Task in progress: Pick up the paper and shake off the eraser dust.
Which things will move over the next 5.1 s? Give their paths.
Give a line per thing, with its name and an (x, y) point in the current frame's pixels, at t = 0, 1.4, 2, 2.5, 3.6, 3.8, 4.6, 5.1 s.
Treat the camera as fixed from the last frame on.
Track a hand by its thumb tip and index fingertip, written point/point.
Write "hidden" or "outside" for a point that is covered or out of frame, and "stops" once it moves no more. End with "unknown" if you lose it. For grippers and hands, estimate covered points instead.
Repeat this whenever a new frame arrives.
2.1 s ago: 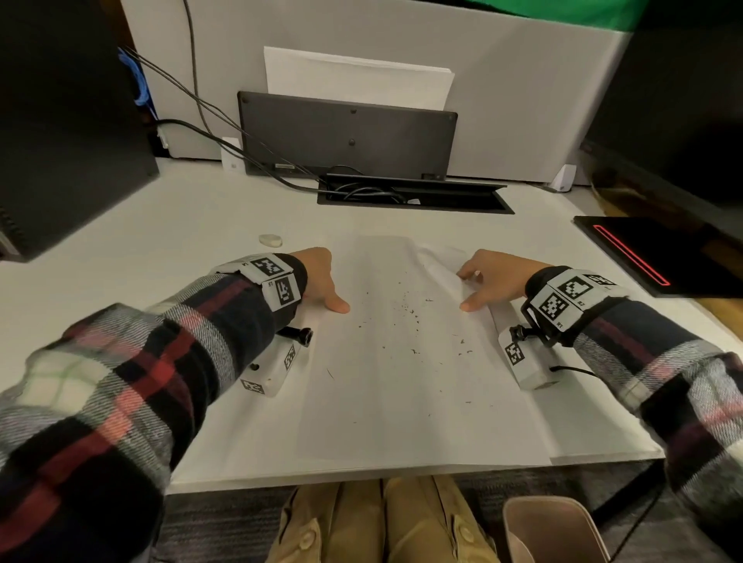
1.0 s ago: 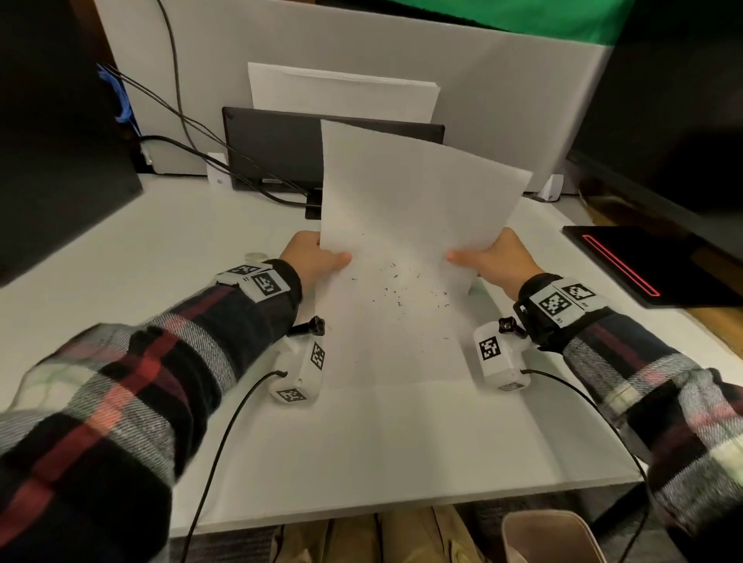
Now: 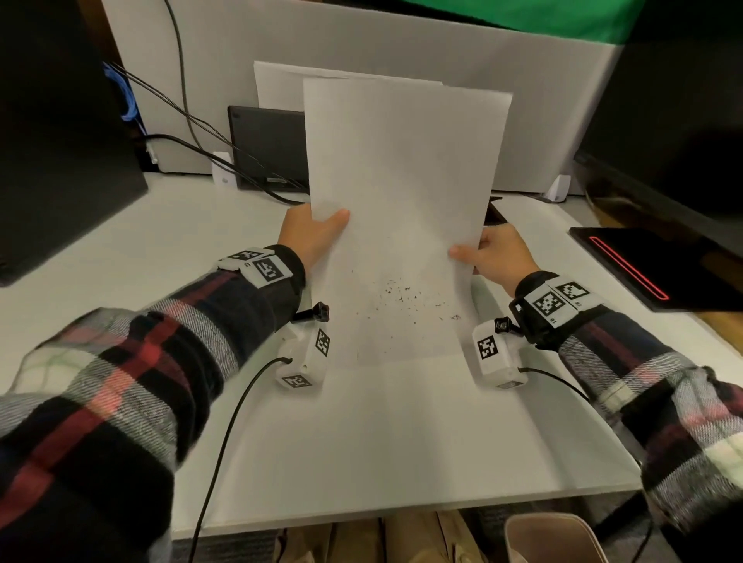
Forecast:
white sheet of paper: (399, 226) (403, 149) (420, 142) (421, 133) (423, 154) (419, 146) (387, 109) (359, 54)
left hand: (344, 207)/(340, 206) (351, 176)/(346, 174) (352, 157)/(349, 155) (367, 115)/(355, 108) (377, 186)/(368, 166) (369, 161)/(360, 151) (342, 129)/(342, 115) (321, 104)/(325, 96)
right hand: (448, 247)/(452, 243) (447, 200)/(452, 194) (462, 175)/(470, 167) (453, 184)/(457, 173) (466, 185)/(469, 177) (456, 192)/(461, 180) (487, 170)/(474, 142) (426, 213)/(435, 240)

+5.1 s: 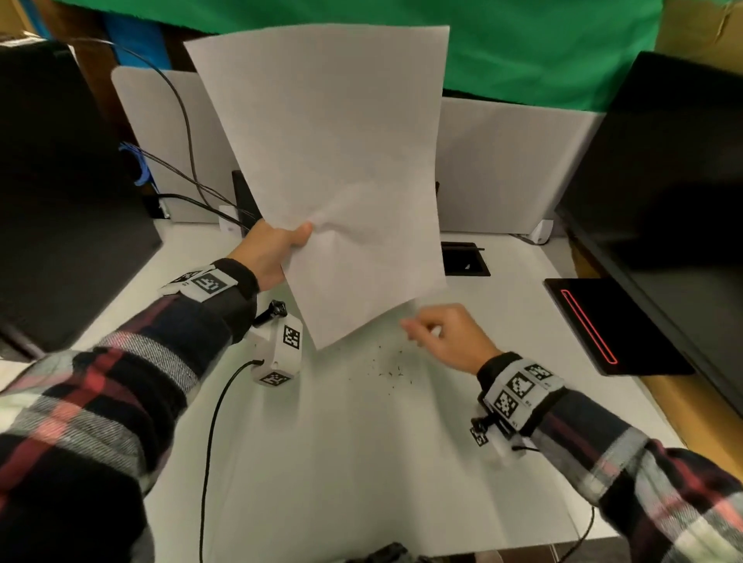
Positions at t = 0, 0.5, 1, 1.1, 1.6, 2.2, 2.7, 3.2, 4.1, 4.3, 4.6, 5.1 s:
white sheet of paper: (346, 180) (364, 164) (326, 142) (331, 150) (343, 185) (360, 204) (352, 191) (364, 226) (383, 196) (371, 204) (312, 191) (302, 220)
dark eraser dust: (392, 373) (392, 373) (392, 373) (392, 373) (392, 373) (392, 373) (392, 373) (392, 373) (392, 373) (392, 373) (392, 373) (376, 370)
left hand: (313, 228)/(317, 210) (338, 215)/(343, 200) (325, 215)/(331, 201) (322, 213)/(330, 202) (305, 231)/(314, 217) (324, 239)/(320, 225) (299, 218)/(290, 207) (329, 229)/(309, 211) (336, 259)/(328, 251) (337, 287)/(329, 278) (283, 266)/(283, 269) (280, 288)/(277, 296)
right hand: (400, 320)/(407, 339) (371, 351)/(364, 341) (394, 289)/(390, 300) (387, 297)/(394, 313) (412, 310)/(414, 323) (398, 257)/(407, 248) (401, 296)/(395, 264) (396, 246)/(398, 231) (417, 265)/(424, 250) (420, 258)/(422, 250) (423, 291)/(419, 290) (382, 331)/(376, 333)

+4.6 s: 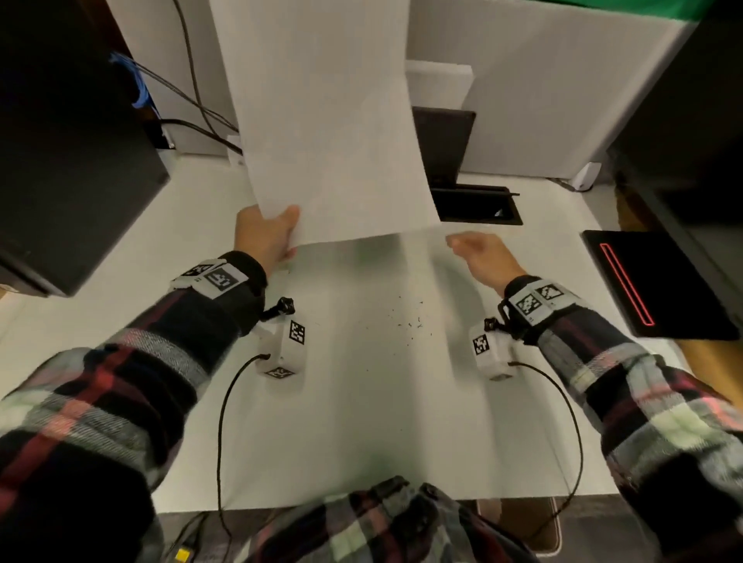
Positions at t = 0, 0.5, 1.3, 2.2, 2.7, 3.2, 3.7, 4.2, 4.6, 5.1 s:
white sheet of paper: (331, 116) (319, 152) (315, 157) (327, 177) (342, 178) (339, 178) (338, 169) (326, 164) (328, 165) (330, 174)
dark eraser dust: (409, 324) (394, 320) (379, 327) (379, 327) (379, 327) (379, 327) (379, 327) (379, 327) (377, 328) (383, 345)
left hand: (299, 206)/(298, 209) (295, 230)/(293, 239) (294, 242)/(290, 251) (300, 255)/(292, 262) (311, 257)/(307, 260) (307, 255)/(300, 260) (307, 244)/(302, 252) (286, 241)/(281, 248) (288, 240)/(283, 249) (293, 249)/(289, 256)
right hand: (451, 239)/(446, 238) (404, 281)/(396, 283) (430, 296)/(442, 289) (406, 286)/(408, 279) (412, 271)/(419, 262) (413, 279)/(422, 272) (403, 284)/(412, 270) (376, 251)/(379, 243) (365, 295)/(348, 311) (361, 320)/(352, 318)

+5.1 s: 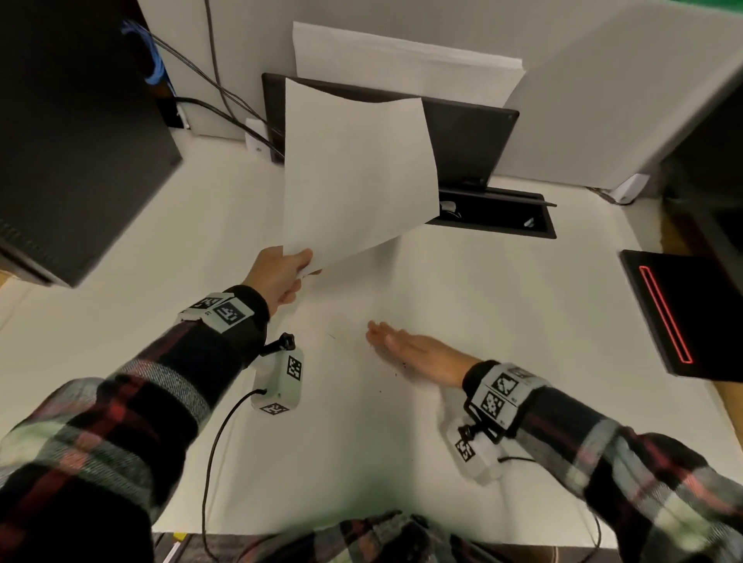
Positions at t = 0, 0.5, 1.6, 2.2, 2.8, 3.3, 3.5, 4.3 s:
white sheet of paper: (356, 174) (351, 179) (328, 172) (328, 162) (316, 174) (326, 181) (337, 194) (358, 211)
dark eraser dust: (401, 366) (395, 350) (391, 353) (390, 353) (390, 353) (390, 353) (388, 358) (382, 379)
left hand: (311, 253)/(306, 261) (305, 259)/(301, 265) (289, 257)/(286, 263) (286, 245)/(284, 252) (278, 257)/(282, 264) (284, 267)/(287, 273) (291, 278)/(293, 281) (305, 291)/(303, 295)
right hand: (379, 339)/(368, 330) (388, 312)/(392, 296) (388, 320)/(379, 314) (347, 282)/(345, 262) (307, 316)/(306, 311) (369, 286)/(358, 284) (367, 339)/(352, 325) (427, 334)/(414, 318)

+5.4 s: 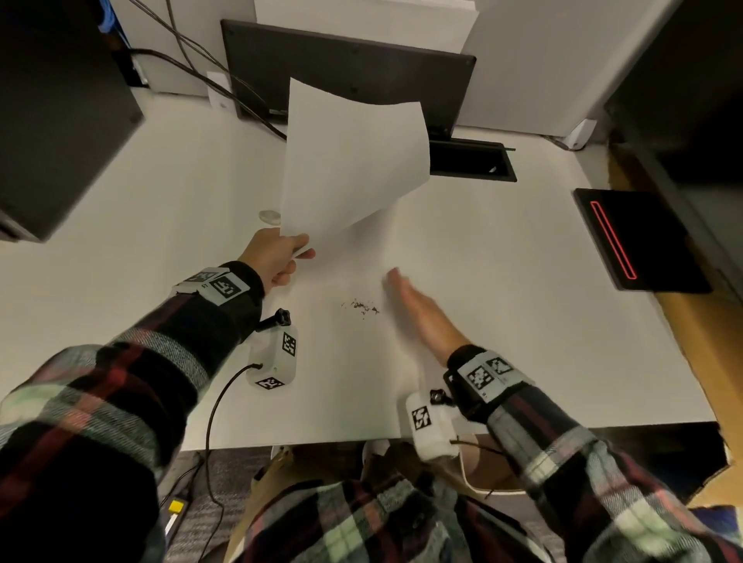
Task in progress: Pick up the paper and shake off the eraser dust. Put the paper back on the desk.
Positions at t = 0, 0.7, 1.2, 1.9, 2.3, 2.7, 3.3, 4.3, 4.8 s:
white sheet of paper: (353, 159) (344, 153) (328, 148) (358, 168) (400, 214) (411, 203) (405, 205) stops
left hand: (306, 238)/(307, 242) (300, 236)/(301, 238) (288, 229)/(286, 234) (299, 234)/(295, 235) (272, 197)/(298, 208) (361, 285)/(341, 262) (359, 301)/(327, 274) (275, 243)/(236, 234) (313, 263)/(286, 239)
right hand: (399, 278)/(389, 270) (434, 226)/(446, 225) (364, 281)/(346, 284) (428, 213)/(401, 230) (437, 233)/(441, 244) (427, 219)/(424, 222) (416, 223)/(412, 227) (418, 215)/(412, 215) (415, 217)/(412, 224)

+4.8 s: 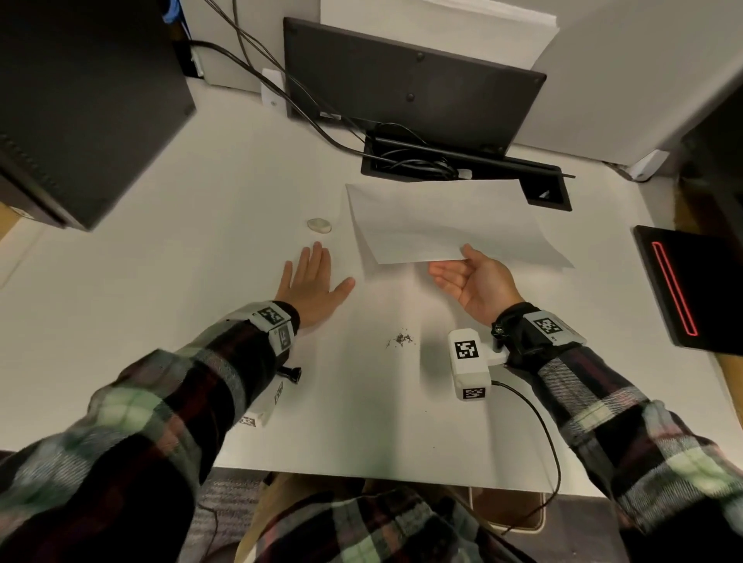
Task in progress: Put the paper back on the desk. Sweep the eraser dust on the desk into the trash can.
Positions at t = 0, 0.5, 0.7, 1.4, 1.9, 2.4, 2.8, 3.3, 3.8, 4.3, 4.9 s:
dark eraser dust: (402, 339) (402, 339) (404, 339) (405, 337) (410, 345) (412, 353) (413, 359) (417, 361) hidden hidden (417, 357)
left hand: (350, 280)/(324, 251) (362, 291)/(337, 265) (397, 334)/(375, 294) (402, 342)/(376, 304) (358, 314)/(332, 284) (448, 372)/(418, 333) (350, 330)/(309, 305) (416, 350)/(402, 317) (253, 278)/(248, 259) (299, 325)/(264, 287) (440, 365)/(404, 317)
right hand: (463, 245)/(458, 252) (455, 252)/(444, 260) (436, 259)/(423, 283) (479, 295)/(448, 290) (416, 324)/(405, 307) (501, 298)/(463, 300) (429, 340)/(405, 330) (479, 312)/(455, 309) (316, 359)/(307, 318) (329, 353)/(349, 306) (530, 333)/(520, 316)

